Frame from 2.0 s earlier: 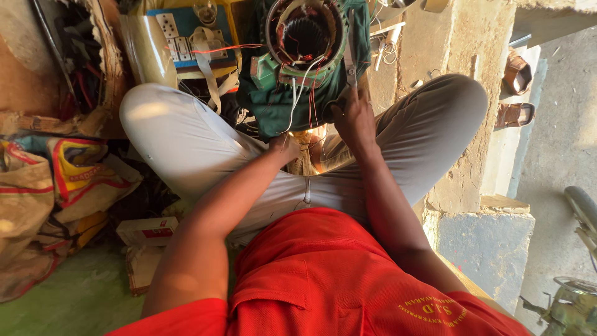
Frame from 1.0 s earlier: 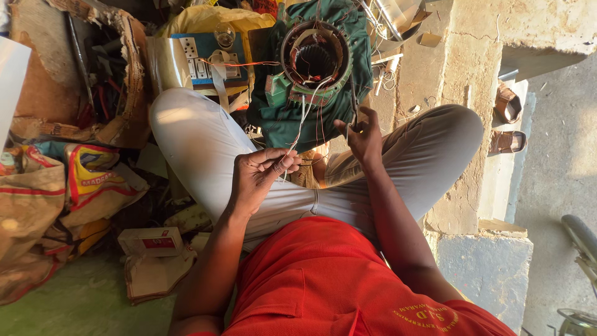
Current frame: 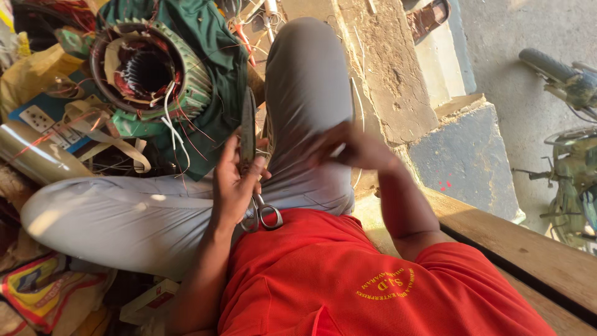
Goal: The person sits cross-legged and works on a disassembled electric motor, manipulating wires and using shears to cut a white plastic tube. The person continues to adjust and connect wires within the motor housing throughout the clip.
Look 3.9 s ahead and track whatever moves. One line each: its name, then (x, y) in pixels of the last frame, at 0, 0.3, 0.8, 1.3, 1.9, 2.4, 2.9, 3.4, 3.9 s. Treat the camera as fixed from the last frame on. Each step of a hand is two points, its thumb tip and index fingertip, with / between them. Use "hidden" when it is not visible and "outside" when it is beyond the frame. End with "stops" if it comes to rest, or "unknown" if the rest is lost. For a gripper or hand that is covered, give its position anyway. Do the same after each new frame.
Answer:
large metal shears: (250, 168) (261, 160) (255, 159) (232, 162) (274, 138) (265, 143) (259, 182) (250, 147) (243, 145)
long white plastic tube: (362, 126) (363, 152) (373, 22) (256, 147) (273, 169) (237, 186) (223, 131) (249, 132) (259, 115)
left hand: (262, 158)/(249, 129) (271, 166)/(233, 127) (277, 181)/(262, 139) (224, 171)/(235, 145) (245, 168)/(275, 157) (201, 164)/(232, 163) (180, 160)/(159, 162) (216, 159)/(198, 153) (232, 143)/(223, 139)
right hand: (324, 163)/(313, 157) (350, 105)/(347, 106) (373, 45)/(367, 45) (264, 179)/(266, 182) (270, 180)/(270, 147) (303, 183)/(264, 174) (300, 232)/(255, 170) (273, 207)/(242, 142) (269, 201)/(241, 151)

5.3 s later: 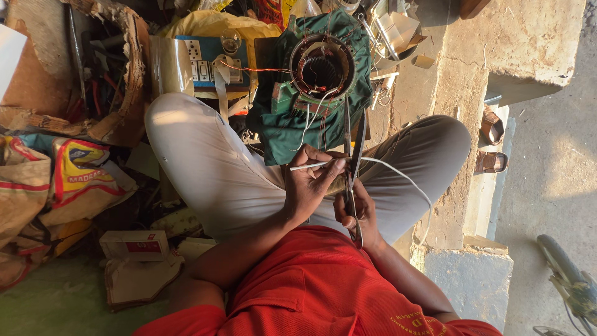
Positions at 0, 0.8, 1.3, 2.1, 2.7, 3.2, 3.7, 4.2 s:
large metal shears: (352, 173) (347, 176) (346, 175) (348, 175) (392, 143) (384, 61) (359, 64) (356, 67)
short white plastic tube piece: hidden hidden hidden hidden (306, 176) (276, 160) (266, 148) (239, 146)
left hand: (340, 164)/(330, 160) (337, 163)/(318, 158) (334, 163)/(316, 158) (338, 167)/(322, 161) (330, 182)/(329, 170) (300, 169)/(297, 150) (288, 156)/(286, 153) (261, 144)/(264, 141)
right hand: (346, 224)/(338, 172) (354, 228)/(331, 173) (343, 227)/(334, 173) (352, 221)/(336, 167) (373, 174)/(380, 140) (379, 84)/(386, 65) (345, 113)/(345, 103) (333, 145)/(329, 138)

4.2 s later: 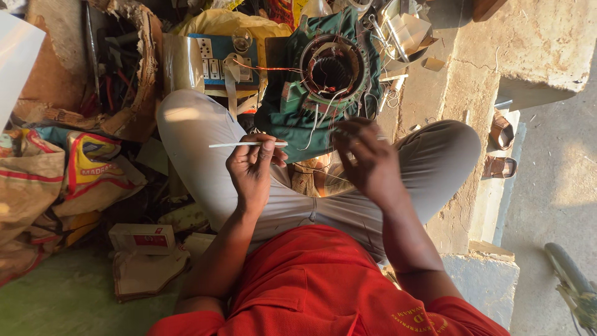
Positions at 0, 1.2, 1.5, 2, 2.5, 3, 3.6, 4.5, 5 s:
short white plastic tube piece: (248, 144) (258, 143) (260, 143) (266, 148) (267, 145) (268, 140) (271, 128) (282, 117) (304, 120)
left hand: (269, 142)/(273, 140) (274, 137)/(278, 134) (274, 138)/(280, 136) (285, 144)/(287, 139) (292, 138)/(287, 129) (295, 132)/(290, 122) (302, 119)/(297, 108) (313, 114)/(306, 104) (332, 109)/(329, 98)
right hand: (341, 146)/(337, 138) (310, 138)/(311, 132) (311, 138)/(312, 132) (307, 145)/(307, 137) (316, 129)/(312, 121) (318, 127)/(310, 115) (321, 118)/(318, 112) (322, 109)/(324, 102) (338, 97)/(340, 94)

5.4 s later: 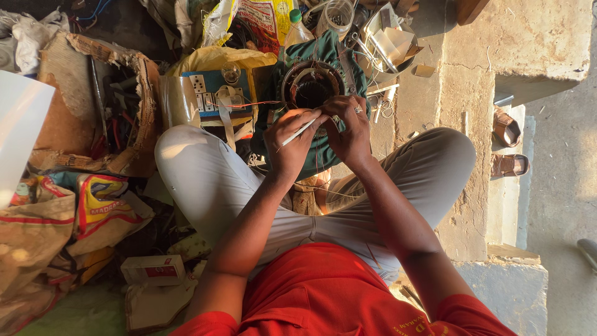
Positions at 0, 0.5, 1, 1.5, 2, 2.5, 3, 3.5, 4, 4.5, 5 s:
short white plastic tube piece: (298, 133) (323, 118) (323, 123) (326, 118) (323, 123) (329, 121) (322, 129) (302, 122) (316, 125) (310, 123) (320, 113)
left hand: (322, 117)/(318, 108) (304, 148)/(296, 124) (299, 167)/(291, 164) (299, 166)/(291, 165) (301, 166)/(293, 165) (289, 158)/(281, 158) (289, 159)/(280, 159) (291, 154)/(285, 146) (301, 151)/(296, 143) (302, 149)/(300, 139) (302, 153)/(299, 140)
right hand: (324, 118)/(325, 104) (313, 154)/(306, 143) (314, 160)/(307, 144) (328, 129)/(322, 119) (328, 108)/(329, 105) (318, 150)/(315, 142) (332, 119)/(329, 109) (317, 114)/(316, 106) (330, 112)/(327, 105) (320, 121)/(320, 115) (306, 143)/(300, 133)

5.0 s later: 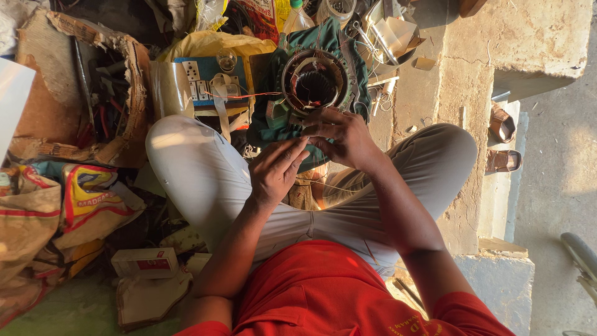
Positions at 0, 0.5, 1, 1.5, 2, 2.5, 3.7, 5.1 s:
short white plastic tube piece: (324, 110) (336, 99) (341, 94) (343, 90) (345, 90) (344, 92) (345, 85) hidden
left hand: (305, 152)/(302, 138) (300, 143)/(293, 145) (302, 141)/(290, 154) (310, 136)/(297, 138) (305, 134)/(306, 127) (299, 133)/(303, 127) (300, 132)/(300, 123) (306, 137)/(302, 123)
right hand: (309, 141)/(303, 131) (317, 141)/(315, 132) (324, 120)/(321, 111) (329, 117)/(328, 108) (334, 113)/(336, 109) (328, 116)/(331, 110) (325, 108)/(327, 102) (314, 109)/(317, 99)

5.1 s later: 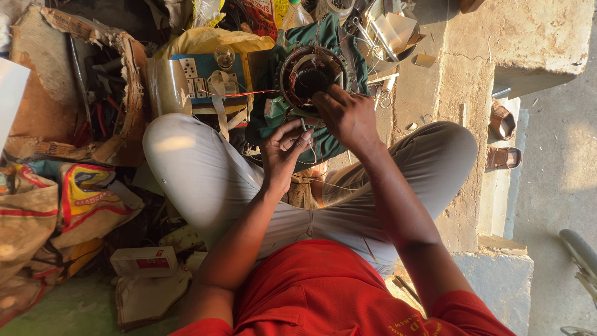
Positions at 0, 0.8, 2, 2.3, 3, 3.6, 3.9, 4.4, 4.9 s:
right hand: (315, 108)/(317, 98) (340, 114)/(338, 109) (331, 117)/(328, 106) (331, 111)/(328, 101) (328, 121)/(323, 100) (331, 110)/(326, 101) (335, 110)/(327, 104) (332, 121)/(314, 104) (340, 125)/(324, 106)

